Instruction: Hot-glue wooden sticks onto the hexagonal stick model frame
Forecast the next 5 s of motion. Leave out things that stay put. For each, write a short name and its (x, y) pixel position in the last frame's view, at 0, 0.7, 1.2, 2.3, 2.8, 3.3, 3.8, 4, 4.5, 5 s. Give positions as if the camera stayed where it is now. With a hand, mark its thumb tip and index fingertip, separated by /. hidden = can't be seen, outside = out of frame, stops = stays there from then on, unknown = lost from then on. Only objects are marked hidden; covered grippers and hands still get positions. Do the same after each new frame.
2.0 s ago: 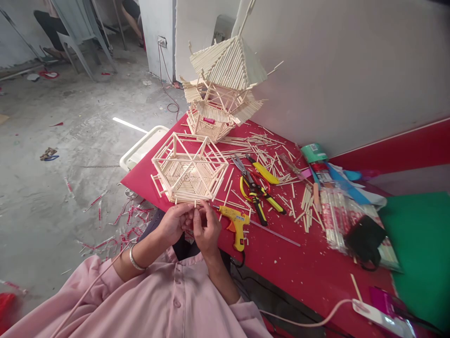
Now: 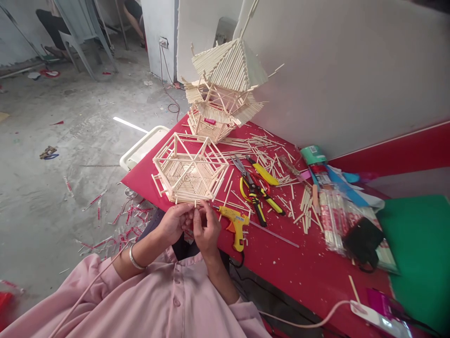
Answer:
yellow hot glue gun: (236, 222) (236, 222) (236, 222) (236, 222) (242, 221) (230, 216) (225, 217) (224, 218) (216, 221) (215, 226)
left hand: (194, 204)/(190, 216) (194, 204)/(190, 215) (194, 204)/(189, 215) (195, 206)/(197, 210) (193, 209)/(195, 212) (192, 212)/(194, 214) stops
right hand: (197, 211)/(200, 200) (198, 211)/(199, 200) (197, 211)/(199, 200) (244, 235)/(251, 228) (239, 232)/(244, 227) (230, 227)/(236, 218) (225, 228)/(232, 219) (222, 227)/(228, 220) (216, 229)/(218, 222) (216, 232)/(220, 219)

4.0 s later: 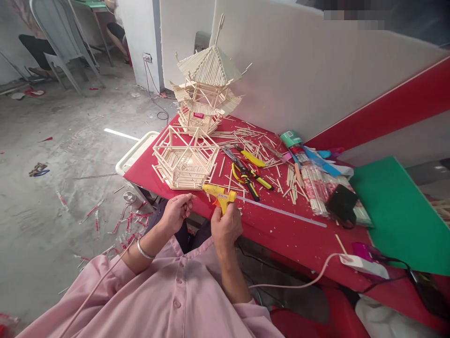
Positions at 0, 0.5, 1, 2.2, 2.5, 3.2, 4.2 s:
yellow hot glue gun: (221, 195) (215, 198) (215, 201) (233, 193) (241, 193) (230, 189) (237, 183)
right hand: (222, 206)/(226, 201) (216, 208)/(217, 203) (217, 210)/(219, 199) (227, 199)/(229, 199) (234, 199)/(236, 200) (227, 193)/(228, 199) (232, 187)/(233, 191)

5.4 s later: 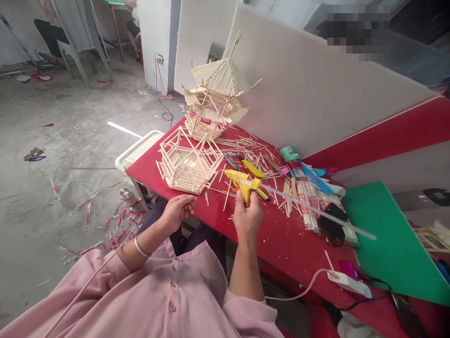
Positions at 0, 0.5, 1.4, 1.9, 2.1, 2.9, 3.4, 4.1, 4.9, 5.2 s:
yellow hot glue gun: (245, 183) (237, 181) (232, 193) (229, 199) (232, 205) (224, 196) (222, 194) (221, 201) (217, 203) (215, 205)
left hand: (195, 197)/(197, 199) (195, 198)/(196, 201) (228, 213)/(232, 215) (209, 210)/(207, 213) (208, 211)/(204, 216) (208, 206)/(198, 217) (208, 205)/(198, 216) (205, 205)/(197, 214) (197, 203)/(191, 213) (191, 201)/(189, 209)

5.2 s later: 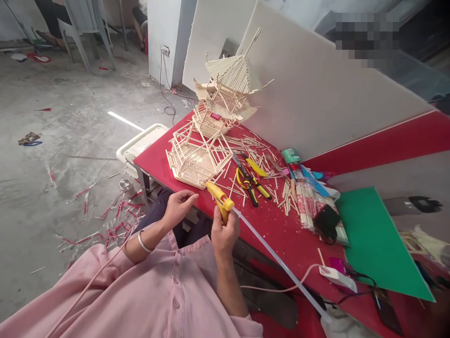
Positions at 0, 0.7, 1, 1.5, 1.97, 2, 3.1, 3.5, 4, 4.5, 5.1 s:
yellow hot glue gun: (221, 199) (215, 202) (209, 202) (217, 202) (219, 202) (219, 202) (220, 201) (230, 202) (231, 204) (226, 199) (216, 201)
right hand: (217, 208)/(222, 205) (213, 211)/(217, 207) (209, 211)/(212, 202) (215, 210)/(220, 204) (217, 212)/(222, 206) (217, 211)/(222, 206) (217, 211)/(223, 208) (225, 212)/(231, 208) (226, 214)/(231, 211) (222, 209)/(229, 204) (214, 211)/(219, 206)

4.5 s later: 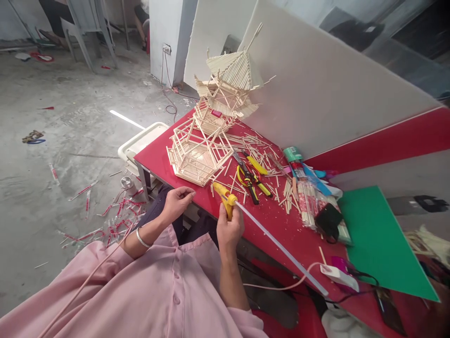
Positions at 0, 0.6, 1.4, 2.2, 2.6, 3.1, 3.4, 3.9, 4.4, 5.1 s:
yellow hot glue gun: (226, 196) (216, 198) (218, 198) (208, 202) (194, 195) (203, 199) (215, 195) (210, 191) (209, 191) (218, 190)
thin wooden stick: hidden hidden hidden (180, 174) (182, 173) (192, 179) (191, 181) (188, 181) (188, 180) (190, 172)
left hand: (196, 192)/(195, 196) (195, 192)/(193, 194) (190, 189)/(190, 191) (173, 175)/(175, 175) (176, 171)/(177, 171) (184, 182)/(185, 181) (186, 185)/(188, 184) stops
right hand: (223, 205)/(229, 201) (214, 207)/(220, 203) (215, 208)/(221, 204) (206, 210)/(211, 200) (202, 206)/(202, 195) (208, 210)/(211, 200) (211, 204)/(213, 202) (207, 200)/(210, 198) (207, 201)/(210, 199) (211, 200)/(216, 198)

